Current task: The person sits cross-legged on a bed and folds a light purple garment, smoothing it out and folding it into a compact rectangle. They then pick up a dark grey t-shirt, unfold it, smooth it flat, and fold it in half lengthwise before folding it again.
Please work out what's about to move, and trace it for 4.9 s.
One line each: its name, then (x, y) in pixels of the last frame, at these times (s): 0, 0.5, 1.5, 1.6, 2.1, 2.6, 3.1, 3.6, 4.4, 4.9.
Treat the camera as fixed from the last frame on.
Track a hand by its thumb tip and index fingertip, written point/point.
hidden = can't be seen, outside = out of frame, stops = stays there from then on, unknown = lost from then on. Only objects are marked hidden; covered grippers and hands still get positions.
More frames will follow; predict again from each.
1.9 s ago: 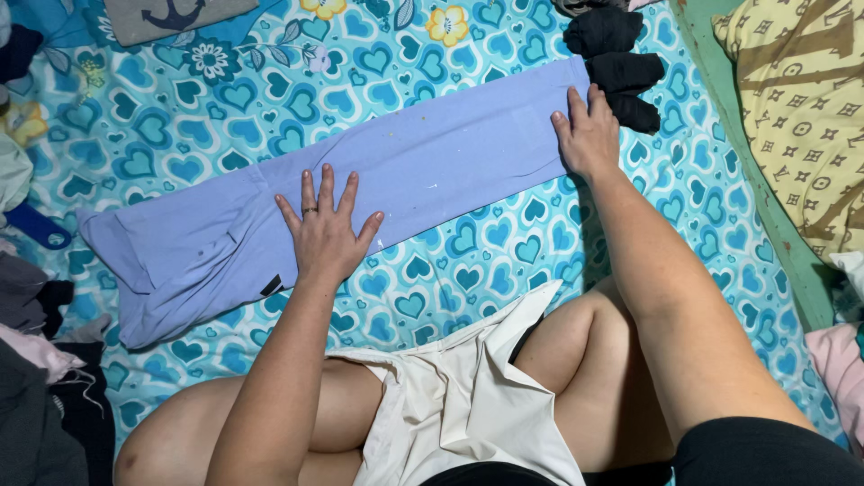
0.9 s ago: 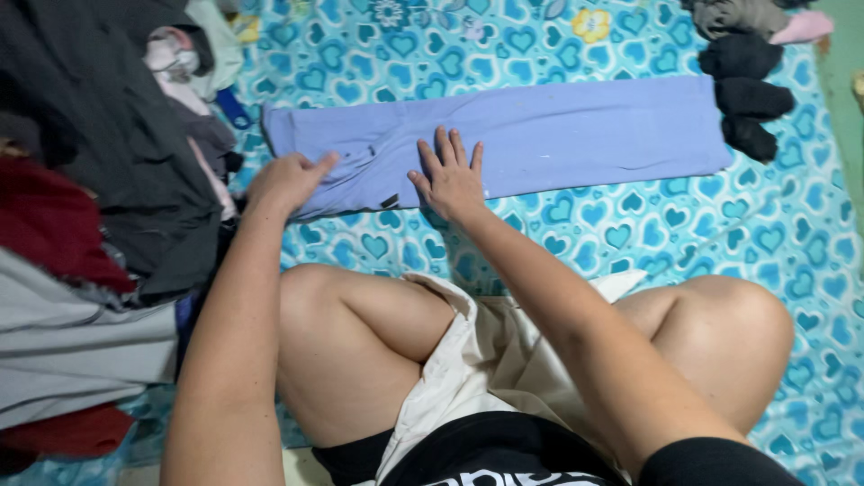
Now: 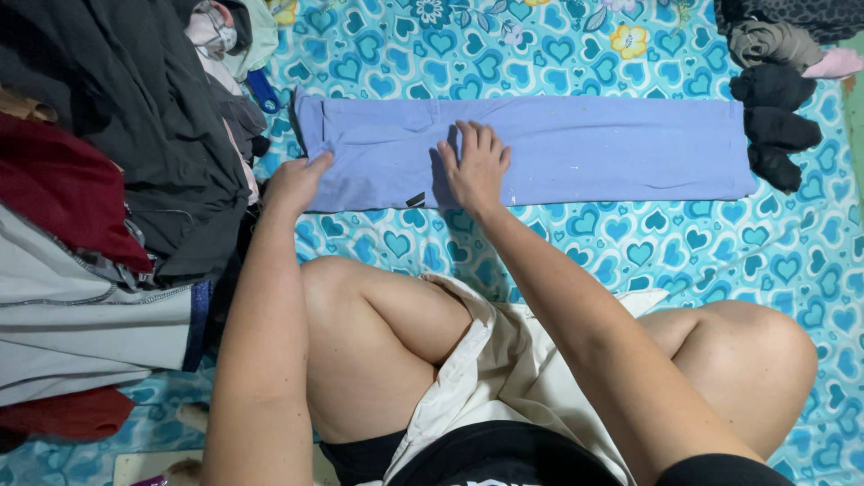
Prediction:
light purple t-shirt: (520, 151) (523, 143) (531, 131) (535, 133) (551, 135) (516, 143) (526, 160) (526, 152) (519, 147) (516, 144)
left hand: (324, 154)/(320, 165) (325, 147)/(343, 146) (369, 120)/(380, 116) (368, 118)/(378, 112) (339, 109)/(353, 103) (410, 238)/(411, 247) (421, 262)/(407, 232) (413, 284)/(409, 273) (331, 154)/(337, 160) (375, 160)/(357, 170)
right hand: (440, 146)/(456, 122) (421, 141)/(433, 133) (407, 123)/(372, 92) (401, 128)/(372, 101) (462, 123)/(468, 109) (480, 199)/(476, 185) (476, 213)/(474, 190) (499, 206)/(488, 197) (455, 143)/(452, 154) (444, 142)/(452, 154)

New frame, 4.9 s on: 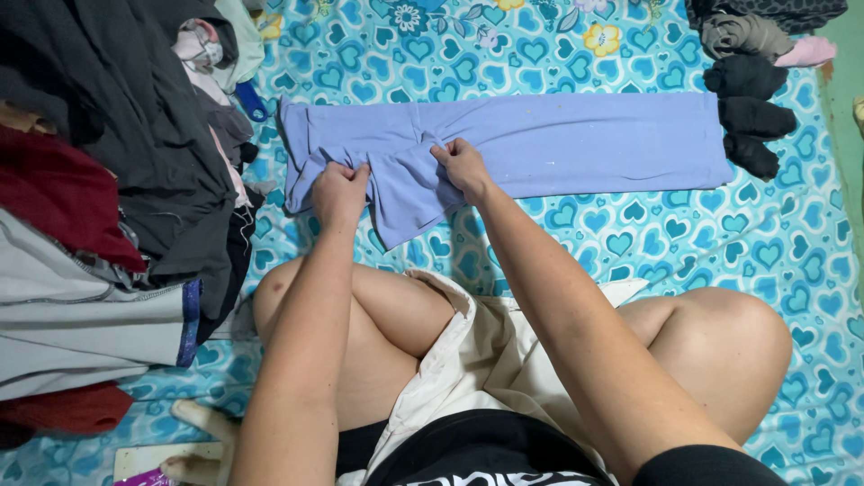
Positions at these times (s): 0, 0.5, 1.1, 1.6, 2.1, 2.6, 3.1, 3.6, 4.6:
left hand: (365, 166)/(349, 177) (367, 168)/(357, 174) (327, 166)/(326, 171) (357, 151)/(345, 162) (304, 137)/(310, 147) (325, 129)/(323, 138) (349, 152)/(324, 137) (335, 154)/(323, 142) (310, 138)/(304, 149)
right hand: (433, 147)/(441, 158) (435, 147)/(439, 159) (450, 141)/(451, 153) (447, 143)/(447, 156) (449, 137)/(445, 149) (438, 149)/(442, 162) (419, 168)/(431, 152) (423, 166)/(434, 142) (374, 198)/(377, 151)

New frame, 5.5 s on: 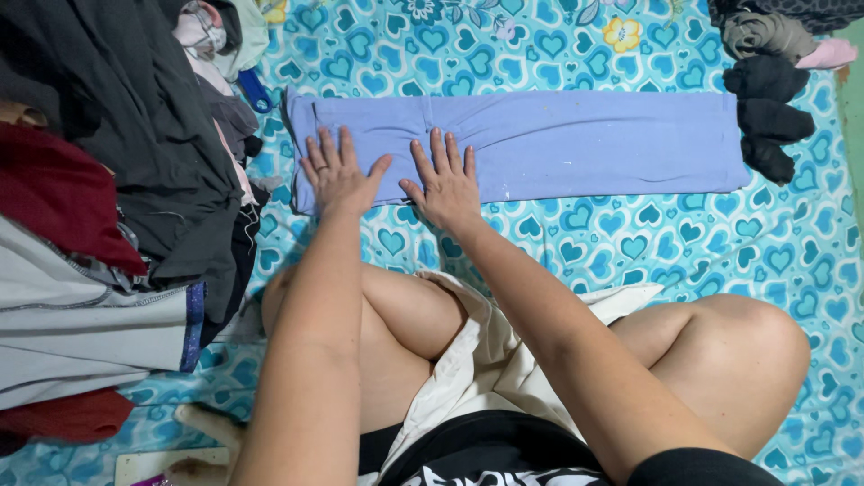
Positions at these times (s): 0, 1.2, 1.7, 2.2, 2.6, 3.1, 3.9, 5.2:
light purple t-shirt: (513, 146) (498, 149) (476, 148) (407, 149) (394, 147) (400, 150) stops
left hand: (389, 158)/(340, 127) (477, 167)/(464, 129) (455, 161)/(447, 147) (305, 118)/(332, 126) (310, 137)/(289, 128) (305, 131)/(302, 123) (298, 95)/(288, 107) (405, 153)/(386, 125)
right hand: (402, 183)/(416, 140) (703, 155)/(708, 146) (561, 102)/(567, 67) (314, 177)/(311, 143) (406, 174)/(396, 147) (466, 157)/(477, 128) (465, 155)/(480, 119) (442, 146)/(460, 112)

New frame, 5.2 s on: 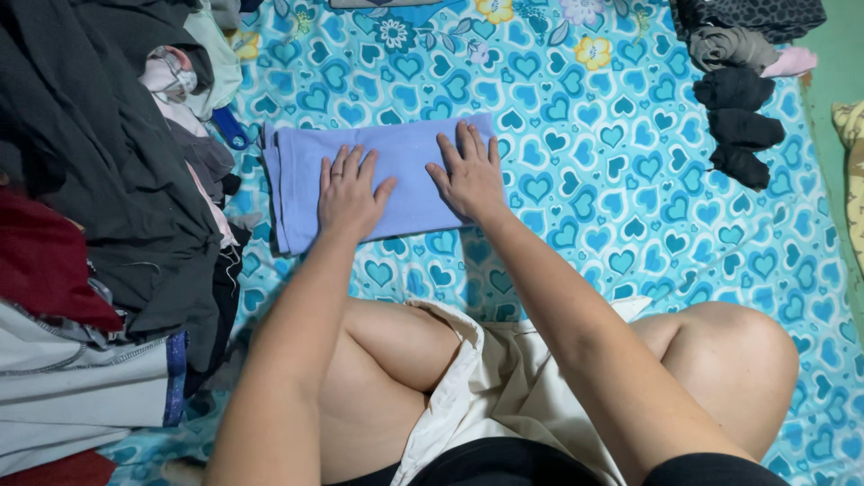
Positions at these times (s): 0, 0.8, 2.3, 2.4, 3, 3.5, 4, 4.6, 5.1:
light purple t-shirt: (394, 175) (394, 175) (406, 153) (421, 169) (432, 190) (437, 160) outside outside outside
left hand: (392, 175)/(372, 149) (324, 166)/(286, 136) (220, 110)/(232, 86) (273, 104)/(281, 96) (396, 174)/(375, 160) (407, 150)/(386, 113) outside outside outside
right hand: (428, 166)/(442, 132) (439, 150)/(467, 112) (458, 25)/(457, 25) (464, 48)/(457, 47) (460, 159)/(478, 138) (471, 125)/(475, 97) outside outside outside

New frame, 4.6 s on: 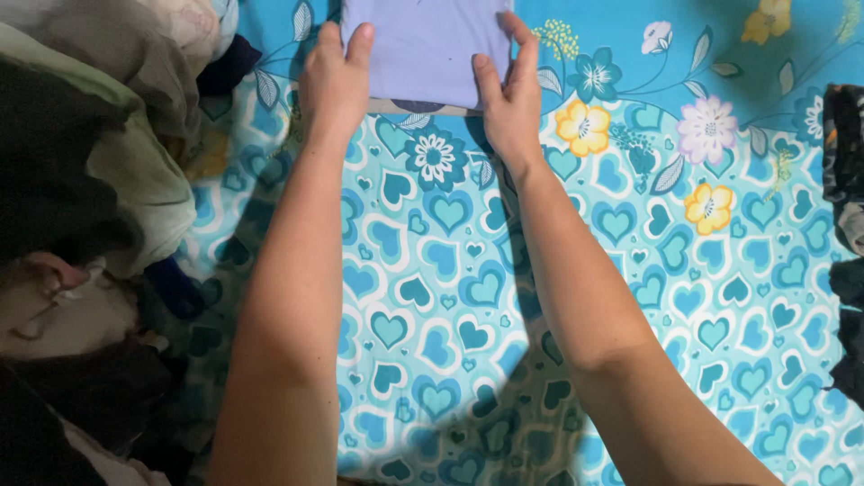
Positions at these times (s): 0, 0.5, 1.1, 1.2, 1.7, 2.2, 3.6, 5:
light purple t-shirt: (425, 40) (462, 91) stops
dark grey t-shirt: (47, 203) (47, 203) (47, 203) (47, 203) (71, 122) (151, 178) (594, 261) (555, 291)
left hand: (365, 28)/(342, 35) (383, 95)/(341, 78) (426, 333)/(393, 287) (382, 337)/(359, 302) (141, 407)/(105, 416) outside (453, 414)/(436, 358) (502, 451)/(525, 447)
right hand: (479, 59)/(508, 17) (490, 76)/(509, 47) (440, 338)/(467, 294) (440, 359)/(462, 316) (432, 371)/(446, 329) (223, 396)/(218, 378) outside (605, 485)/(588, 476)

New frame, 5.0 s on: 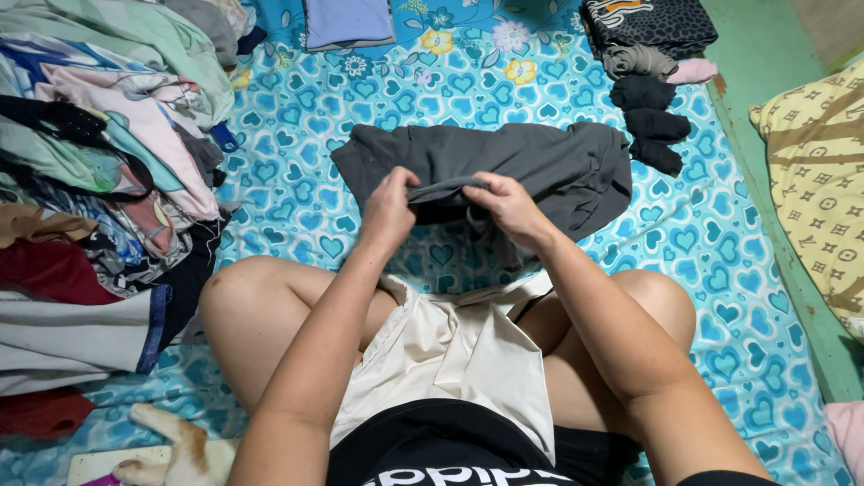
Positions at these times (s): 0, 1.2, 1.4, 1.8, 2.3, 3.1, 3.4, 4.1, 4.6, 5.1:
dark grey t-shirt: (493, 173) (498, 196) (496, 200) (492, 200) (487, 201) (488, 209) (499, 195) (485, 194) (475, 199) (480, 200)
left hand: (405, 196)/(412, 179) (422, 184)/(418, 169) (443, 194)/(443, 184) (408, 179)/(408, 167) (408, 193)/(412, 172) (404, 183)/(440, 199) (412, 177)/(446, 181) (346, 179)/(361, 177) (405, 230)/(409, 249) (405, 226)/(420, 230)
right hand: (467, 190)/(460, 194) (505, 165)/(490, 161) (517, 155)/(496, 155) (465, 197)/(459, 183) (457, 212)/(450, 200) (473, 181)/(486, 148) (456, 201)/(450, 185) (632, 108)/(616, 117) (507, 189)/(521, 165) (525, 163)/(534, 168)

